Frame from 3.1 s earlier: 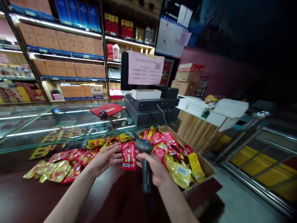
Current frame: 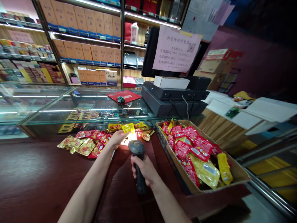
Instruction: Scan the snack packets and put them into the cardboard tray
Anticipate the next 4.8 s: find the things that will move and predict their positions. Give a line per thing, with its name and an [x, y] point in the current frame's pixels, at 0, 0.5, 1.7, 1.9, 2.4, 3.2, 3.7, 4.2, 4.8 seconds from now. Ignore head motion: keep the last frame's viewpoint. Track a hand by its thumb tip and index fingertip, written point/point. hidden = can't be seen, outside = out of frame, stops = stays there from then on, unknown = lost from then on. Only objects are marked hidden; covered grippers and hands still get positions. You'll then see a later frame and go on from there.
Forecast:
black handheld barcode scanner: [138, 161] [149, 150] [230, 146] [202, 144] [157, 144] [160, 161] [162, 169] [153, 169] [156, 166]
yellow snack packet: [129, 129] [134, 138] [190, 135] stops
gold foil snack packet: [146, 136] [146, 136] [146, 136] [146, 136] [146, 136] [138, 146] [137, 141] [134, 142] [136, 143]
left hand: [133, 133]/[131, 134] [136, 136]/[136, 138] [178, 115]/[174, 124] [157, 115]/[155, 123] [147, 128]/[148, 130] [145, 145]/[142, 144] [142, 145]/[140, 140] [136, 140]/[138, 140] [140, 141]/[141, 139]
right hand: [131, 157]/[133, 162] [143, 146]/[143, 143] [221, 134]/[216, 131] [196, 135]/[190, 131] [152, 137]/[151, 136] [153, 156]/[151, 153] [155, 167]/[155, 168] [146, 167]/[148, 168] [150, 166]/[150, 162]

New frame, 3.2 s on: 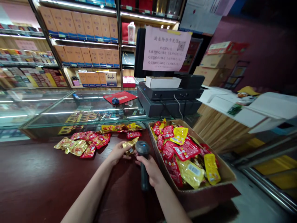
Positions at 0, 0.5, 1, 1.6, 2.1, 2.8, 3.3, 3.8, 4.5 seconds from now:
black handheld barcode scanner: [143, 161] [144, 169] [137, 168] [139, 166] [188, 145] [190, 139] [135, 131] [127, 128] [119, 164]
gold foil snack packet: [130, 146] [129, 141] [126, 143] [127, 144] [161, 138] hidden hidden hidden hidden
left hand: [132, 146]/[131, 144] [129, 146]/[129, 140] [124, 141]/[127, 141] [126, 142]/[129, 140] [163, 125]/[168, 131] [140, 113]/[144, 121] [120, 132]/[120, 124] [121, 133]/[120, 131] [113, 170]/[117, 162]
right hand: [137, 156]/[137, 153] [137, 167]/[138, 168] [130, 166]/[133, 168] [133, 166]/[134, 162] [179, 138]/[179, 137] [183, 133]/[183, 130] [131, 131]/[130, 130] [123, 131]/[126, 127] [119, 175]/[116, 159]

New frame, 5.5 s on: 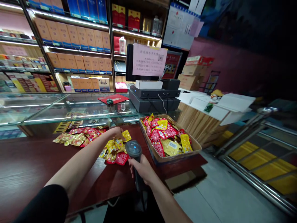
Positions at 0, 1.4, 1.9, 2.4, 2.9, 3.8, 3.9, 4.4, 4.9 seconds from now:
black handheld barcode scanner: [135, 160] [140, 156] [168, 134] [172, 139] [137, 147] [129, 160] [127, 163] [125, 163] [134, 149]
yellow snack packet: hidden [121, 135] [146, 126] [164, 136] [182, 145] stops
pale gold snack packet: [119, 144] [119, 144] [119, 144] [119, 144] [119, 144] [107, 143] [107, 143] [110, 141] [117, 140]
right hand: [129, 160]/[130, 160] [134, 145]/[130, 140] [163, 129]/[159, 125] [167, 136]/[162, 132] [131, 145]/[130, 144] [120, 159]/[119, 158] [118, 160]/[119, 162] [115, 162]/[118, 164] [127, 148]/[127, 145]

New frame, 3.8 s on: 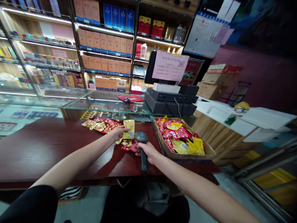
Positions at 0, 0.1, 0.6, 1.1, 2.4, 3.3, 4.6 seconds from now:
black handheld barcode scanner: [143, 149] [142, 151] [140, 151] [149, 139] hidden [155, 139] [158, 142]
pale gold snack packet: [129, 129] [128, 129] [129, 130] [134, 130] [186, 128] stops
red snack packet: [134, 147] [134, 147] [134, 147] [134, 147] [134, 147] [144, 138] [145, 130]
left hand: [132, 128]/[130, 128] [131, 128]/[129, 127] [132, 129]/[130, 128] [137, 129]/[136, 128] [145, 114]/[149, 124] [144, 132]/[141, 132] [144, 126]/[141, 125]
right hand: [135, 146]/[135, 145] [133, 146]/[134, 149] [131, 147]/[134, 150] [143, 138]/[143, 135] unknown

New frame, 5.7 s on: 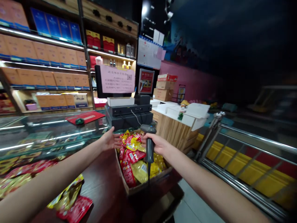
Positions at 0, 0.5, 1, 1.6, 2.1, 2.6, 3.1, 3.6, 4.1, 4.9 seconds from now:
black handheld barcode scanner: [149, 142] [98, 185] [90, 204] [108, 193] [104, 193] [106, 185] [121, 169] [144, 138] [134, 150] [94, 177]
red snack packet: [77, 209] [77, 209] [76, 211] [98, 176] [97, 174] [96, 175] [106, 166] [133, 137] hidden hidden
gold foil snack packet: [69, 197] [69, 197] [69, 197] [69, 197] [69, 197] [69, 197] [69, 197] [69, 197] [69, 197] [81, 179]
left hand: [114, 128]/[122, 135] [60, 179]/[66, 187] [69, 207]/[71, 209] [97, 178]/[96, 172] [96, 177]/[94, 172] [95, 178]/[95, 172] [98, 155]/[103, 163] [124, 125]/[130, 132] [105, 136]/[112, 141] [74, 177]/[81, 183]
right hand: [144, 138]/[144, 137] [90, 184]/[89, 180] [82, 206]/[79, 202] [98, 191]/[99, 190] [94, 190]/[94, 194] [97, 187]/[99, 179] [111, 168]/[112, 163] [138, 136]/[138, 134] [128, 146]/[129, 144] [88, 174]/[88, 172]

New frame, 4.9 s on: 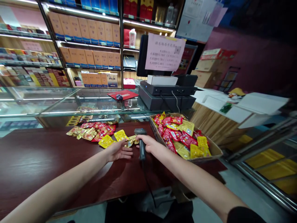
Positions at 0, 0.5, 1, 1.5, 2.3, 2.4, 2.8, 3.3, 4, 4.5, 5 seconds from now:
black handheld barcode scanner: [142, 143] [147, 144] [147, 160] [147, 159] [198, 143] [210, 146] [212, 145] [143, 142] [132, 143] [148, 145] [157, 161]
gold foil snack packet: [132, 141] [133, 148] [133, 139] [134, 139] [170, 138] [179, 139] [178, 149] stops
yellow snack packet: [121, 136] [121, 136] [121, 136] [121, 136] [121, 136] [121, 136] [121, 136] [121, 136] [121, 140] [134, 137] [145, 129]
left hand: [127, 139]/[130, 144] [139, 145]/[140, 144] [140, 135]/[138, 132] [139, 135]/[137, 133] [172, 115]/[181, 133] [180, 114]/[187, 133] [174, 111]/[179, 128] [117, 116]/[125, 129] [115, 129]/[119, 135] [133, 137]/[130, 134] [146, 130]/[142, 127]
right hand: [136, 139]/[136, 138] [141, 142]/[140, 139] [140, 156]/[140, 155] [139, 155]/[140, 155] [188, 142]/[187, 136] [199, 143]/[198, 137] [201, 141]/[201, 136] [137, 138]/[136, 135] [126, 140]/[127, 139] [142, 143]/[141, 139] [147, 156]/[148, 157]

